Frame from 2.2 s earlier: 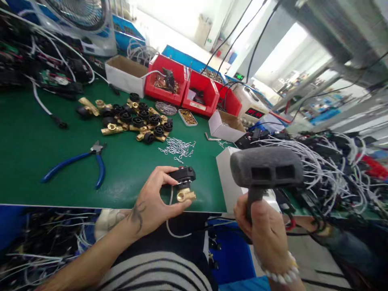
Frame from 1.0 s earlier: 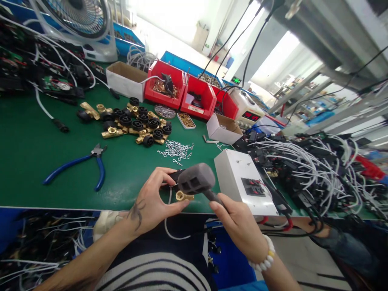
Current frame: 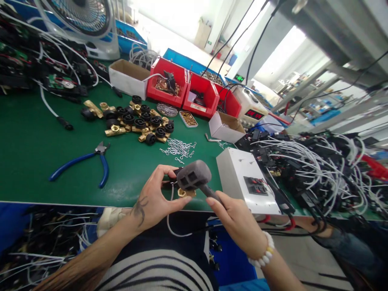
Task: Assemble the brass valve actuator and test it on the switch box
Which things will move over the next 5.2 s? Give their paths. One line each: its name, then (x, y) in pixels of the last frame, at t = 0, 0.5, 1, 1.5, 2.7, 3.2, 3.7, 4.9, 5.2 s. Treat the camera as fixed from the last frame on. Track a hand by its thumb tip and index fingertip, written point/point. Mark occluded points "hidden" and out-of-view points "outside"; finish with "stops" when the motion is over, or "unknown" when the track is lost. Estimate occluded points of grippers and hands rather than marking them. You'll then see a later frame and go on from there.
black valve actuator with brass valve body and grey cable: (181, 188) (185, 181) (183, 187) (204, 183) (228, 196) (225, 195) (225, 197) (235, 200) (236, 201)
dark grey rubber mallet: (201, 184) (235, 178) (203, 183) (219, 168) (232, 166) stops
left hand: (189, 195)/(176, 180) (190, 194)/(176, 178) (187, 194)/(175, 179) (203, 203)/(199, 182) (205, 186)/(212, 166) (217, 197)/(213, 170) (222, 207)/(214, 172) (218, 213)/(228, 179) (226, 207)/(235, 182)
right hand: (208, 197)/(220, 214) (227, 190)/(228, 210) (208, 197)/(211, 213) (217, 190)/(220, 173) (247, 200)/(232, 172) (249, 190)/(219, 191) (243, 190)/(219, 198) (228, 213)/(261, 178) (237, 208)/(251, 179)

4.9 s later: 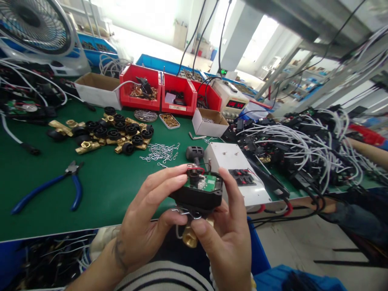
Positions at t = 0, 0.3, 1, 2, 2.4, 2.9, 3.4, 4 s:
black valve actuator with brass valve body and grey cable: (198, 200) (202, 199) (185, 195) (185, 196) (186, 190) (187, 202) (183, 197) (179, 191)
left hand: (185, 216)/(184, 179) (192, 209)/(194, 180) (196, 203)/(176, 176) (166, 177)/(186, 179) (168, 176)/(183, 175) (170, 183)/(193, 189) (167, 181)/(188, 184) (169, 183)/(185, 180)
right hand: (192, 215)/(223, 170) (202, 208)/(219, 172) (219, 148)/(221, 147) (219, 147)/(221, 150) (220, 146)/(221, 150) (219, 145)/(221, 151) (223, 139)/(225, 154) (228, 139)/(225, 154)

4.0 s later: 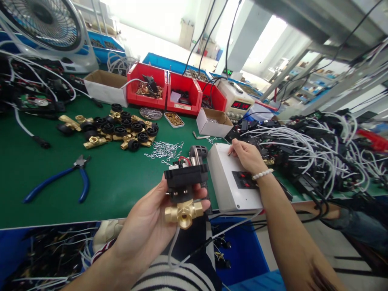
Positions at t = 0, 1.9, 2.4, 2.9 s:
black valve actuator with brass valve body and grey cable: (185, 188) hidden hidden (179, 158)

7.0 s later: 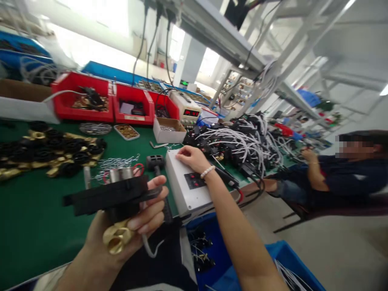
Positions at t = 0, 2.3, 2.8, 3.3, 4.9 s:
black valve actuator with brass valve body and grey cable: (114, 204) hidden hidden (138, 173) (129, 180)
right hand: (174, 156)/(177, 157) (172, 157)/(177, 158) (174, 156)/(177, 158) (174, 154)/(177, 156) (172, 259)/(163, 242)

